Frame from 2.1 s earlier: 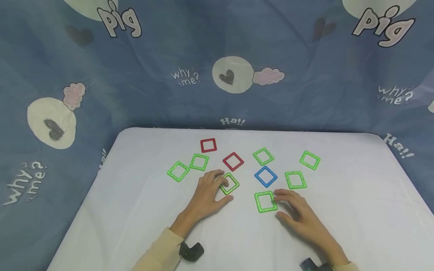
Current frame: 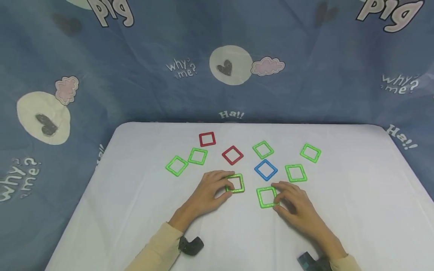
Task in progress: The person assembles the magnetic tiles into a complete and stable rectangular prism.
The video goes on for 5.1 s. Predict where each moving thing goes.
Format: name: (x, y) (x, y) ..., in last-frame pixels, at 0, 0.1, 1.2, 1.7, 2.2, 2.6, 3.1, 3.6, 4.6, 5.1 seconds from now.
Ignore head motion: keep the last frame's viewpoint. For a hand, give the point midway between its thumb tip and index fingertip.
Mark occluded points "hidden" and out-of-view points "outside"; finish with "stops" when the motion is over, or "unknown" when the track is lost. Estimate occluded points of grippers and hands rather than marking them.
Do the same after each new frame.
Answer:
green square magnetic tile: (235, 183) (235, 184) (238, 191) (238, 191) (238, 191) (239, 190) (239, 190) stops
left hand: (226, 190) (226, 192) (228, 198) (229, 198) (229, 197) (230, 196) (231, 196) stops
right hand: (268, 205) (268, 205) (266, 200) (264, 200) (262, 199) (261, 199) stops

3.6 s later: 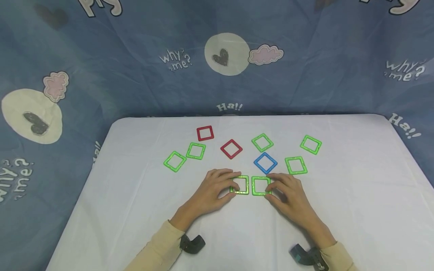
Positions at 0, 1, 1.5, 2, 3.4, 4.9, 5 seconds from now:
left hand: (231, 191) (232, 193) (232, 193) (232, 194) (224, 155) (228, 147) (228, 148)

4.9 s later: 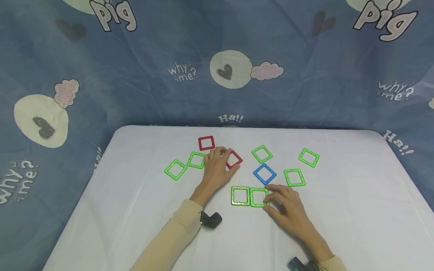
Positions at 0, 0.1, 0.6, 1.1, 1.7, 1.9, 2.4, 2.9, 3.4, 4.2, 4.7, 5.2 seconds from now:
red square magnetic tile: (232, 159) (232, 159) (232, 159) (232, 155) (231, 156) (230, 156) (230, 158) (229, 164) (229, 181) (232, 187) stops
left hand: (228, 156) (229, 157) (228, 156) (232, 154) (231, 154) (230, 155) (228, 156) (225, 162) (226, 180) (228, 186) stops

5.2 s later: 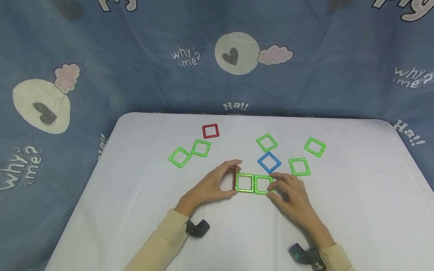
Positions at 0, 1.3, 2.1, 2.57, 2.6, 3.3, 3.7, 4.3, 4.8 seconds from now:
right hand: (261, 192) (265, 186) (270, 175) (264, 165) (263, 165) (259, 164) (260, 162) (264, 161) (264, 159)

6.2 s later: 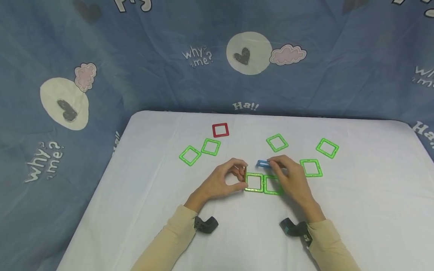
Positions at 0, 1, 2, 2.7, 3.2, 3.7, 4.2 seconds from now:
blue square magnetic tile: (265, 164) hidden (256, 169) stops

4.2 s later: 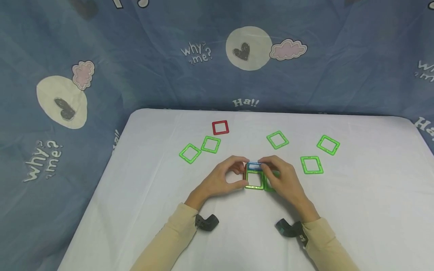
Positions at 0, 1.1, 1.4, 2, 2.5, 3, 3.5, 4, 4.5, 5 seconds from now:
right hand: (253, 164) (253, 164) (253, 164) (259, 161) (275, 157) (282, 154) (293, 151) (302, 150) (305, 153) (300, 158)

